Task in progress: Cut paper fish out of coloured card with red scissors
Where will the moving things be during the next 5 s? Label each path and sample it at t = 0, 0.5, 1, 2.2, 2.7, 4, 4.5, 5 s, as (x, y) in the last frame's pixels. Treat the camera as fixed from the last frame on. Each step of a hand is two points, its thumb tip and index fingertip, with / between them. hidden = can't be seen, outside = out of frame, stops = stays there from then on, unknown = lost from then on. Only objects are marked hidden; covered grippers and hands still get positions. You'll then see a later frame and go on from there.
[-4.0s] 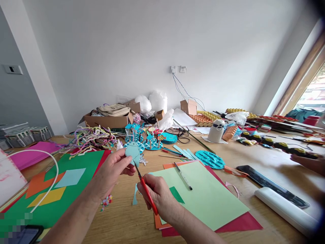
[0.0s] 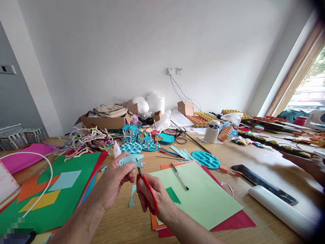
left hand: (137, 161)/(133, 154) (136, 160)/(131, 159) (136, 160)/(133, 161) stops
right hand: (138, 177)/(140, 194) (138, 176)/(139, 193) (137, 178)/(138, 193) (137, 177)/(139, 193) (135, 179)/(139, 193) (135, 184)/(139, 194) (135, 185)/(139, 195) (134, 181)/(138, 193)

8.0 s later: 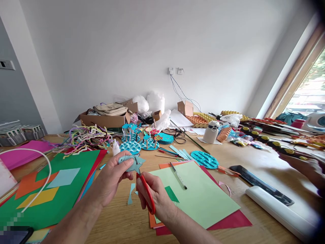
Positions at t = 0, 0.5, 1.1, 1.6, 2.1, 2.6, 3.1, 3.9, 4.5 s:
right hand: (136, 174)/(140, 191) (135, 175)/(140, 192) (134, 176)/(139, 192) (133, 177)/(138, 192) (133, 179)/(139, 192) (134, 181)/(139, 192) stops

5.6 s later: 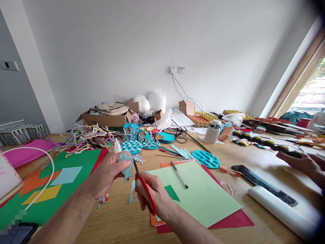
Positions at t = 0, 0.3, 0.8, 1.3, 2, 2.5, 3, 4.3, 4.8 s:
red-handled scissors: (143, 185) (144, 185) (143, 185) (144, 185) (143, 185) (153, 165) (147, 167) (161, 168) (161, 170)
light blue paper fish: (126, 164) (127, 164) (126, 164) (126, 165) (124, 166) (128, 161) (132, 172) (123, 167) (123, 167)
left hand: (134, 160)/(129, 167) (134, 160)/(130, 168) (134, 160)/(131, 165) (133, 160)/(131, 165) (132, 162)/(129, 168) (135, 160)/(133, 160) (138, 170)/(138, 170) (121, 168)/(119, 169) (125, 186)/(133, 180)
right hand: (134, 179)/(138, 192) (134, 180)/(138, 192) (134, 181)/(138, 192) (135, 179)/(138, 193) (135, 183)/(139, 194) (142, 168)/(146, 168) (140, 175)/(142, 168) (154, 172)/(158, 169) unknown

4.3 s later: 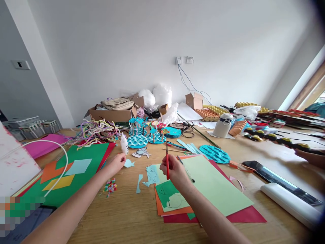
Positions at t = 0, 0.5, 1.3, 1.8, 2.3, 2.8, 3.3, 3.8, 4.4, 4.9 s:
red-handled scissors: (168, 163) (167, 164) (167, 166) (166, 168) (166, 170) (165, 170) stops
narrow light blue paper scrap: (139, 184) (139, 184) (140, 176) (139, 177) (138, 177) (138, 178) (141, 177) (138, 177) (136, 177) (135, 172)
left hand: (128, 161)/(126, 162) (132, 178)/(140, 173) (144, 173)/(142, 174) (149, 172)/(149, 168) (151, 171)/(151, 167) (151, 172)/(151, 168) (149, 171)/(149, 167) (148, 172)/(148, 169) (147, 171)/(147, 167) (143, 167)/(143, 164)

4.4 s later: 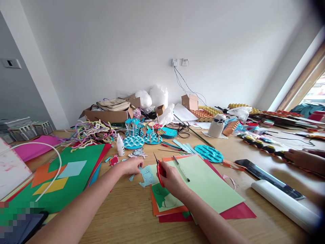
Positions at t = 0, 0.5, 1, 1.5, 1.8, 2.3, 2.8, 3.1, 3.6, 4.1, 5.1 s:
red-handled scissors: (159, 171) (159, 170) (159, 171) (159, 171) (159, 171) (159, 172) (159, 171) (160, 169) (162, 167) (171, 161) (169, 162)
narrow light blue paper scrap: (132, 178) (131, 173) (131, 181) (128, 189) (127, 193) (130, 198) (132, 176) hidden hidden hidden hidden
jagged light blue paper offcut: (143, 184) (143, 184) (143, 184) (143, 184) (143, 184) (138, 189) (133, 161) hidden hidden hidden hidden
left hand: (143, 171)/(143, 168) (140, 168)/(139, 165) (142, 174)/(142, 170) (136, 183)/(139, 184) (138, 187)/(143, 183) (138, 185)/(142, 187) (135, 162)/(132, 163) (137, 152)/(138, 154) (147, 158)/(146, 155) (162, 155)/(161, 151) (151, 167)/(150, 164)
right hand: (161, 175)/(161, 174) (161, 174)/(162, 174) (161, 174)/(162, 174) (160, 174)/(162, 174) (160, 174)/(162, 174) (160, 174)/(162, 174) (161, 175)/(162, 174) (161, 172)/(163, 173) (163, 170)/(164, 170) (171, 163)/(171, 162) (169, 165)/(170, 164)

